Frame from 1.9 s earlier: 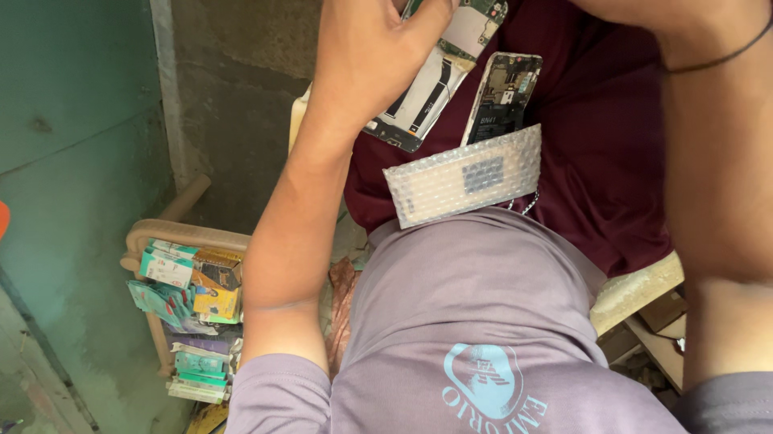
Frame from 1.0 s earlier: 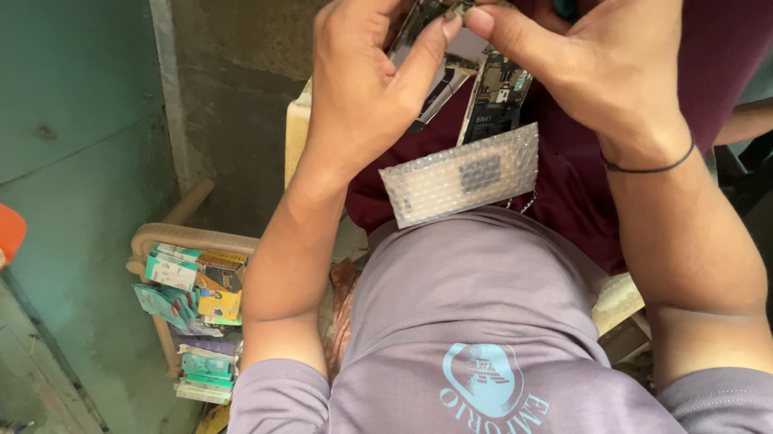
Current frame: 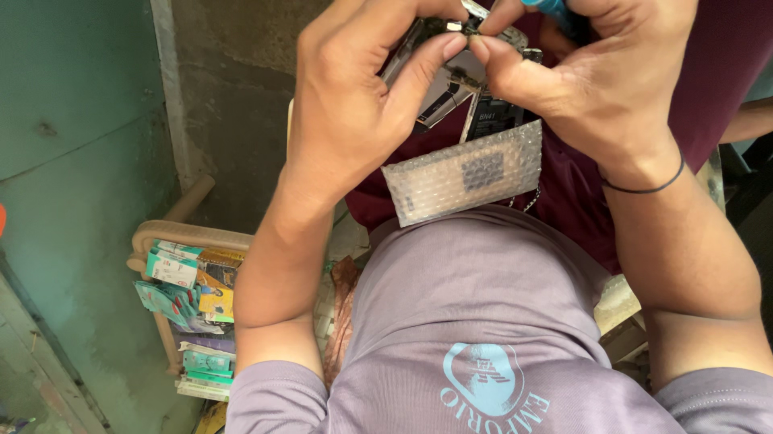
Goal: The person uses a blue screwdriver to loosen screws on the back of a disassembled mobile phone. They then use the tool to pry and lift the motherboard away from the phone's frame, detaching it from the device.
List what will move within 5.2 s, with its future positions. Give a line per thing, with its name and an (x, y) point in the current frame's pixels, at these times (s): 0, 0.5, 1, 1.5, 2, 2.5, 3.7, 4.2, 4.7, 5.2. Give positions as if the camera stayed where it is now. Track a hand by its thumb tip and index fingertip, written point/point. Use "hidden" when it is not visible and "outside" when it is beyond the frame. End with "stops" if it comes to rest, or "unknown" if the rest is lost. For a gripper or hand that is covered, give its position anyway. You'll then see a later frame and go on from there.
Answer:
blue screwdriver: (556, 10) (549, 35) (546, 54) (547, 41) (547, 124) (548, 147) (557, 96) (548, 50) (538, 49) (535, 50)
white phone frame: (452, 78) (460, 83) (463, 90) (465, 81) (475, 109) (477, 119) (474, 106) (469, 115) (464, 112) (462, 113)
green phone motherboard: (461, 51) (464, 67) (464, 82) (468, 79) (477, 128) (481, 136) (479, 119) (479, 94) (473, 91) (471, 91)
left hand: (453, 38)/(447, 14) (440, 62)/(442, 42) (447, 80)/(444, 60) (454, 81)/(452, 60) (459, 129)/(464, 105) (465, 139)/(466, 119) (466, 114)/(473, 93) (445, 91)/(459, 75) (439, 91)/(455, 76) (437, 94)/(454, 75)
right hand: (478, 38)/(500, 30) (481, 60)/(500, 45) (483, 73)/(501, 58) (492, 65)/(505, 49) (488, 122)/(511, 104) (494, 133)/(509, 112) (499, 105)/(514, 87) (487, 87)/(498, 69) (481, 90)/(491, 74) (479, 91)/(492, 76)

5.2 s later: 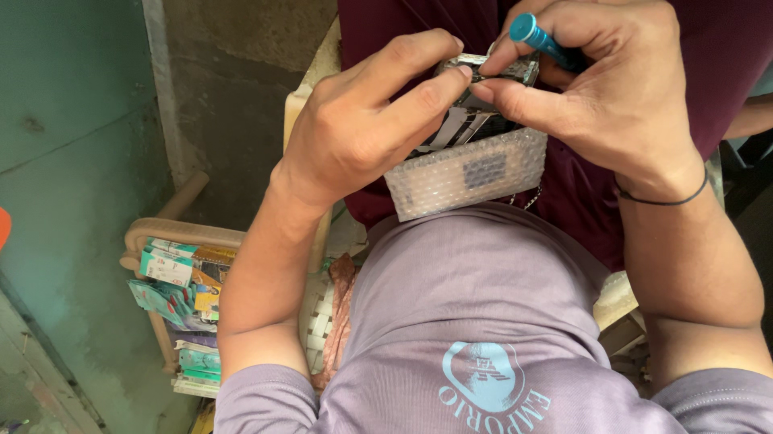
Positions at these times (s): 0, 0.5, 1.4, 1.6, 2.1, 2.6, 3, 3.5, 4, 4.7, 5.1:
blue screwdriver: (542, 42) (538, 39) (537, 38) (539, 36) (526, 86) (516, 115) (514, 132) (516, 134) (526, 121) (537, 88) (539, 87)
green phone motherboard: (475, 86) (473, 87) (476, 87) (475, 85) (466, 104) (466, 120) (468, 122) (471, 118) (470, 118) (474, 104) (475, 101)
left hand: (440, 88)/(458, 69) (442, 85)/(460, 65) (454, 88)/(463, 65) (455, 85)/(464, 62) (458, 115)/(459, 89) (454, 120)/(461, 99) (456, 120)/(461, 103) (459, 122)/(462, 109) (460, 123)/(461, 102) (465, 107)/(465, 93) (469, 106)/(467, 88)
right hand: (483, 85)/(497, 69) (482, 81)/(495, 65) (479, 85)/(497, 71) (480, 83)/(494, 69) (481, 105)/(495, 88) (475, 126)/(493, 112) (474, 122)/(486, 112) (476, 119)/(491, 114) (480, 121)/(492, 107) (481, 112)/(493, 102) (484, 109)/(494, 96)

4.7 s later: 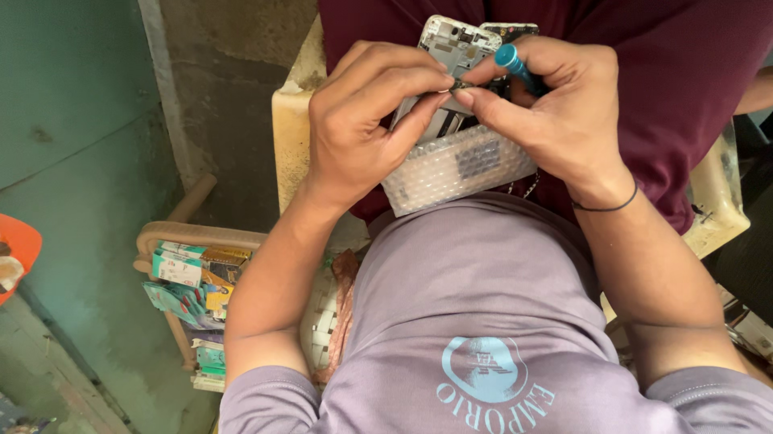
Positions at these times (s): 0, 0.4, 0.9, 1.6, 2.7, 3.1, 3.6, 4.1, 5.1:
blue screwdriver: (519, 70) (520, 69) (516, 73) (517, 80) (514, 84) (513, 83) (515, 82) (512, 85) (507, 85)
left hand: (443, 94)/(440, 80) (447, 93)/(441, 74) (448, 91)/(444, 74) (445, 91)/(443, 69) (439, 81)/(442, 64) (441, 92)/(442, 72) (439, 94)/(443, 73) (441, 98)/(443, 75) (440, 102)/(439, 78)

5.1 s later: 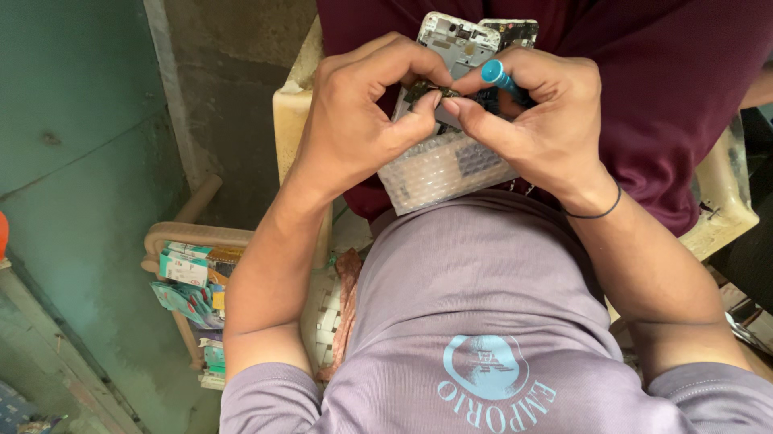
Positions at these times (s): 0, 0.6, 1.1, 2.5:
blue screwdriver: (505, 81) (514, 73) (512, 71) (538, 62)
left hand: (437, 99)/(435, 74) (438, 101)/(435, 52) (438, 95)/(438, 71) (419, 109)/(412, 91)
right hand: (453, 104)/(467, 97) (459, 105)/(471, 90) (456, 104)/(467, 91) (482, 84)/(488, 72)

